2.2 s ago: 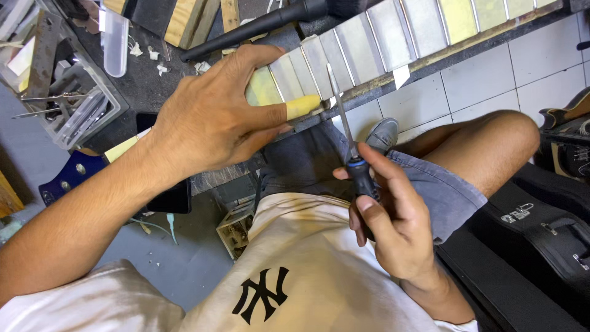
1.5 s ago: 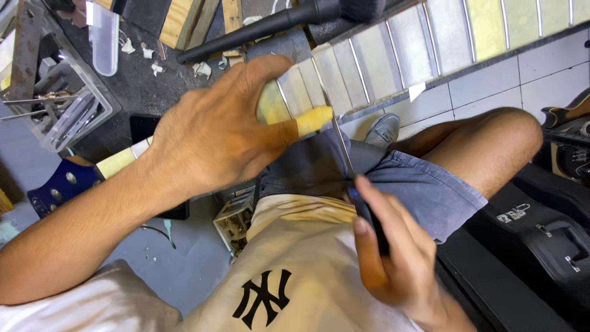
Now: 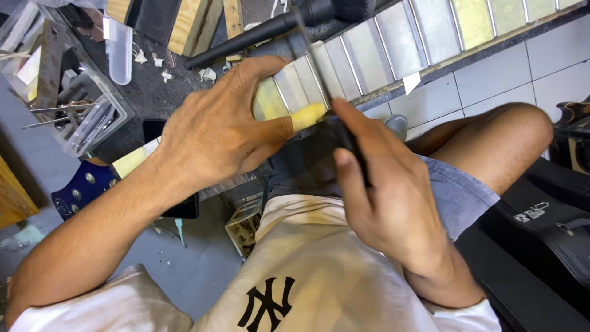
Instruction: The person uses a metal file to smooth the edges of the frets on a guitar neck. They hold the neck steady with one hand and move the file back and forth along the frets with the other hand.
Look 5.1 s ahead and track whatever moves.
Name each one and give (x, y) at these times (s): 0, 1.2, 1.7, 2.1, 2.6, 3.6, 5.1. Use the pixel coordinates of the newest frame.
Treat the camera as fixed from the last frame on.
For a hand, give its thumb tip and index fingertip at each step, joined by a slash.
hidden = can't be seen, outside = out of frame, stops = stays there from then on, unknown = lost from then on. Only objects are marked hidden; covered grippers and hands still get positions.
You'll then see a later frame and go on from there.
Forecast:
metal file with black and blue handle: (332, 103) (337, 127) (358, 186) (359, 183) (355, 174) (334, 114) (325, 100)
left hand: (290, 123)/(286, 74) (281, 144)/(303, 117) (283, 146)/(289, 117) (285, 144)/(282, 128) (284, 144)/(294, 121) (285, 136)/(293, 114) (282, 133)/(285, 123)
right hand: (344, 152)/(343, 100) (352, 178)/(352, 140) (368, 215)/(368, 185) (374, 222)/(373, 192) (370, 213)/(368, 181) (349, 167)/(348, 123) (338, 155)/(337, 112)

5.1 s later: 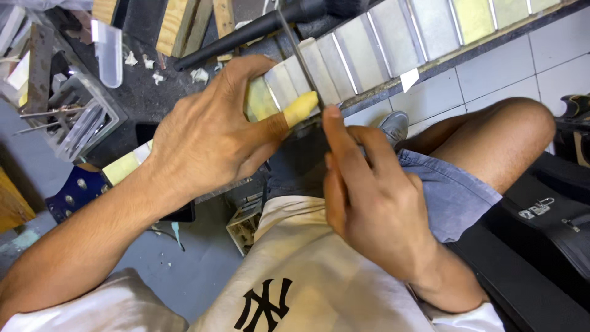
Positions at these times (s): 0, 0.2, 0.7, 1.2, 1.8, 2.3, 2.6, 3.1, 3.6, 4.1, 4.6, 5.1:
metal file with black and blue handle: (319, 100) (354, 180) (329, 121) (341, 193) (358, 188) (331, 127) (356, 181) (322, 102) (332, 117) (357, 189) (345, 140) (336, 140)
left hand: (276, 134)/(278, 124) (279, 135)/(273, 126) (275, 136)/(286, 115) (282, 133)/(294, 99) (276, 140)/(285, 127) (273, 133)/(280, 122) (293, 130)/(291, 116) (281, 134)/(272, 128) (269, 137)/(280, 132) (277, 137)/(282, 128) (281, 131)/(273, 73) (276, 132)/(280, 132)
right hand: (334, 157)/(331, 112) (369, 218)/(364, 189) (344, 168)/(341, 126) (367, 227)/(358, 190) (376, 220)/(374, 190) (348, 175)/(344, 137) (371, 215)/(370, 180) (345, 152)/(338, 110) (362, 162)/(353, 120) (369, 234)/(372, 197) (357, 195)/(365, 151) (347, 194)/(351, 153)

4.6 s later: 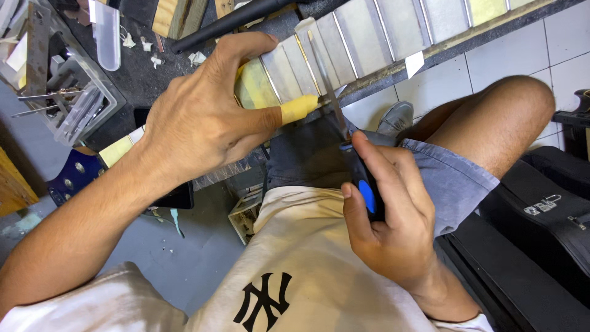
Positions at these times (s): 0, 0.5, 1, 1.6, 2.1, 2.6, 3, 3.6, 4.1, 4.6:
metal file with black and blue handle: (342, 127) (333, 126) (345, 132) (330, 118) (351, 177) (321, 96) (343, 147) (316, 84) (321, 95) (338, 114)
left hand: (278, 117)/(270, 56) (273, 118)/(277, 118) (272, 108)/(266, 50) (275, 119)/(276, 110) (272, 119)/(276, 116) (273, 119)/(273, 115) (273, 125)/(275, 114) (277, 119)/(278, 102) (271, 123)/(273, 120) (279, 113)/(276, 72)
right hand: (353, 184)/(362, 138) (343, 183)/(348, 140) (361, 188)/(364, 145) (347, 175)/(344, 139) (362, 214)/(361, 187) (335, 161)/(334, 110) (359, 199)/(361, 159) (331, 150)/(329, 95) (336, 154)/(340, 102) (351, 158)/(358, 109)

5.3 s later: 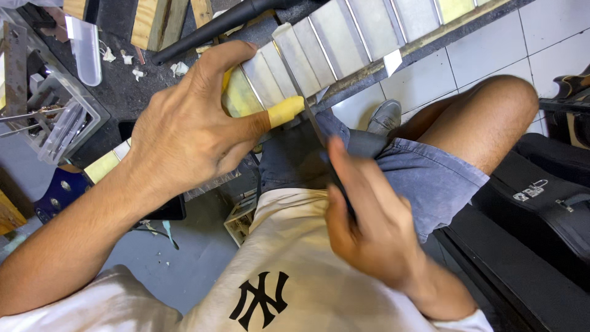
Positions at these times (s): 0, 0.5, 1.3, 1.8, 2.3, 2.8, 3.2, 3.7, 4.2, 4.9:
metal file with black and blue handle: (318, 134) (322, 125) (341, 173) (338, 169) (340, 175) (339, 177) (329, 155) (335, 162) (339, 170) (326, 163)
left hand: (253, 128)/(255, 131) (263, 120)/(251, 126) (264, 117)/(251, 117) (266, 117)/(255, 114) (259, 120)/(256, 121) (264, 120)/(253, 124) (266, 123)/(258, 104) (265, 123)/(263, 103) (262, 129)/(261, 117) (269, 121)/(246, 122)
right hand: (337, 189)/(337, 147) (336, 177)/(343, 128) (357, 216)/(361, 180) (352, 210)/(355, 174) (356, 214)/(353, 185) (355, 215)/(350, 188) (348, 200)/(342, 163) (358, 205)/(351, 163) (359, 215)/(354, 175) (347, 209)/(337, 177)

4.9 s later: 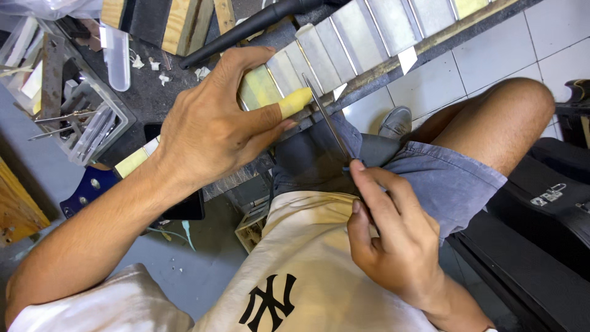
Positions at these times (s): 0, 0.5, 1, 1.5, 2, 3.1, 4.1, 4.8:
metal file with black and blue handle: (346, 155) (322, 91) (339, 130) (345, 144) (328, 101) (319, 86) (347, 151) (345, 135)
left hand: (290, 115)/(268, 117) (291, 117)/(274, 113) (289, 118)/(281, 101) (286, 125)/(278, 118) (287, 126)/(271, 118) (291, 124)/(287, 99) (282, 123)/(278, 68) (287, 121)/(286, 101)
right hand: (366, 200)/(357, 168) (337, 163)/(330, 104) (362, 181)/(351, 142) (365, 190)/(353, 156) (346, 158)/(336, 115) (337, 148)/(330, 95) (369, 192)/(359, 164) (371, 183)/(360, 149)

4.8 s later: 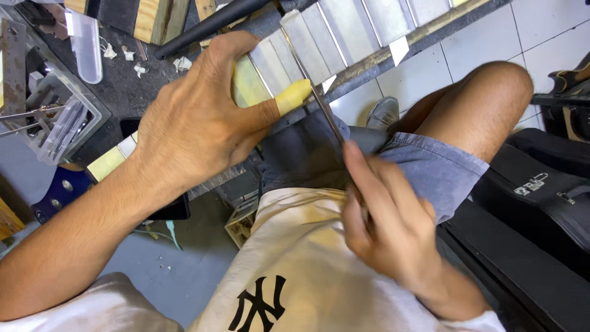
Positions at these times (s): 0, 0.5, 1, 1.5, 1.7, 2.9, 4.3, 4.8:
metal file with black and blue handle: (336, 134) (331, 133) (315, 101) (339, 145) (314, 93) (316, 111) (324, 123) (330, 138)
left hand: (274, 118)/(273, 97) (268, 117)/(261, 57) (271, 122)/(266, 112) (270, 120)/(271, 99) (267, 120)/(265, 110) (277, 114)/(250, 117) (267, 105)/(254, 45) (278, 111)/(267, 101)
right hand: (362, 183)/(351, 148) (355, 178)/(347, 146) (338, 158)/(328, 114) (360, 186)/(349, 150) (337, 158)/(328, 107) (327, 172)/(327, 126) (333, 186)/(331, 135) (348, 193)/(335, 151)

